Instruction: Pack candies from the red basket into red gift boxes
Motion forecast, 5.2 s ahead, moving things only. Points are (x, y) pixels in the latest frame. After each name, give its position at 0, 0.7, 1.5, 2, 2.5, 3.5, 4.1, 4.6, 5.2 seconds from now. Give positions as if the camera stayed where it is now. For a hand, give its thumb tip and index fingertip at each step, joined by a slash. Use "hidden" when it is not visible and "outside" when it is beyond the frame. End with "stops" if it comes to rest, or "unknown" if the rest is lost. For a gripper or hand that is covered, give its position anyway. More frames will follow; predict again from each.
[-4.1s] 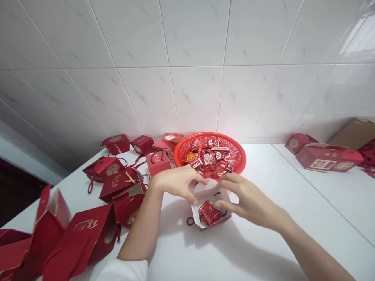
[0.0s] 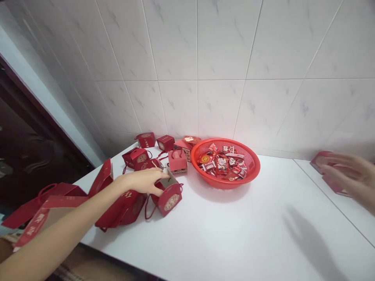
small red gift box with gold emblem and cord handles: (168, 196) (213, 216) (212, 223) (220, 219) (225, 213) (227, 202) stops
handful of red wrapped candies: hidden hidden hidden hidden hidden (225, 163) (228, 152) (236, 153) (241, 156)
left hand: (161, 192)/(170, 182) (203, 198)/(202, 196) (200, 229)/(214, 204) (209, 233)/(217, 188) (216, 210)/(220, 183) (216, 163)/(221, 160) (219, 149)/(223, 146) (218, 149)/(222, 146) (219, 147)/(217, 146)

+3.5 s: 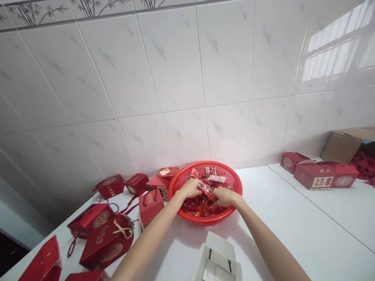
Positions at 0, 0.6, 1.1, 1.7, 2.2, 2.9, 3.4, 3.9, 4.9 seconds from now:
handful of red wrapped candies: (209, 191) (208, 178) (215, 180) (221, 181) (223, 183) (222, 183) (222, 186) stops
left hand: (199, 194)/(204, 188) (199, 178)/(203, 172) (198, 178)/(201, 173) (198, 175)/(196, 174) (205, 202)/(207, 190) (208, 209)/(213, 193) (204, 189)/(207, 187) (201, 184)/(206, 182) (204, 186)/(204, 187)
right hand: (216, 210)/(216, 207) (210, 179)/(215, 185) (214, 174)/(219, 180) (216, 172)/(218, 176) (221, 165)/(219, 171) (219, 167)/(217, 172) (217, 170)/(217, 171) stops

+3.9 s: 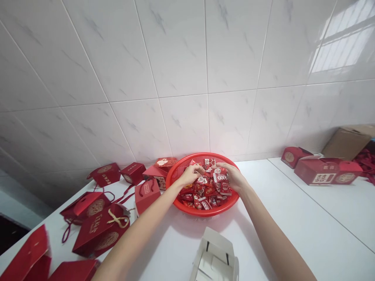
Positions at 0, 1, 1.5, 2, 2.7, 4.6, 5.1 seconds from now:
handful of red wrapped candies: (221, 180) (221, 181) (220, 182) (219, 185) (223, 185) (305, 227) (294, 224)
left hand: (199, 176)/(205, 175) (203, 178)/(202, 179) (205, 170)/(204, 170) (209, 174)/(209, 174) unknown
right hand: (217, 164)/(217, 165) (217, 166)/(217, 165) (214, 170)/(213, 169) (211, 176)/(209, 174) (214, 176)/(216, 175) (283, 227)/(277, 211) (274, 227)/(272, 219)

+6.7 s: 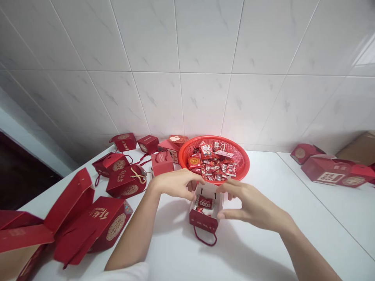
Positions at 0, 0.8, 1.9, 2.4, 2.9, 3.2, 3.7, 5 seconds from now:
small red gift box with gold emblem and cord handles: (206, 208) (204, 210) (204, 213) (205, 219) (202, 220) (202, 220) (203, 219) (221, 203)
left hand: (194, 200)/(205, 189) (195, 206)/(201, 197) (201, 204)/(207, 201) (202, 214)/(206, 207) (202, 218)/(201, 200) (203, 218)/(207, 196) (204, 215)/(199, 200) (204, 181)/(207, 169)
right hand: (216, 210)/(218, 199) (219, 203)/(218, 199) (213, 214)/(214, 215) (226, 233)/(230, 236) (227, 246)/(220, 237) (228, 245)/(226, 244) (227, 214)/(225, 204) (241, 185)/(235, 177)

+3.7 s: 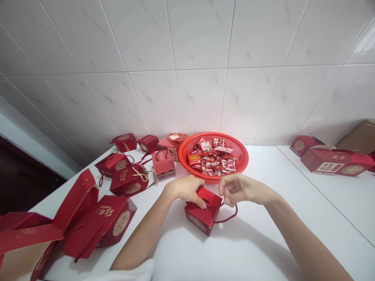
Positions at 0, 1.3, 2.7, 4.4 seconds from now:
small red gift box with gold emblem and cord handles: (203, 211) (216, 193) (231, 198) hidden
left hand: (205, 209)/(200, 195) (203, 175)/(206, 164) (229, 204)/(238, 165) (257, 253)/(266, 259)
right hand: (226, 205)/(224, 197) (238, 177)/(233, 171) (234, 179)/(231, 172) unknown

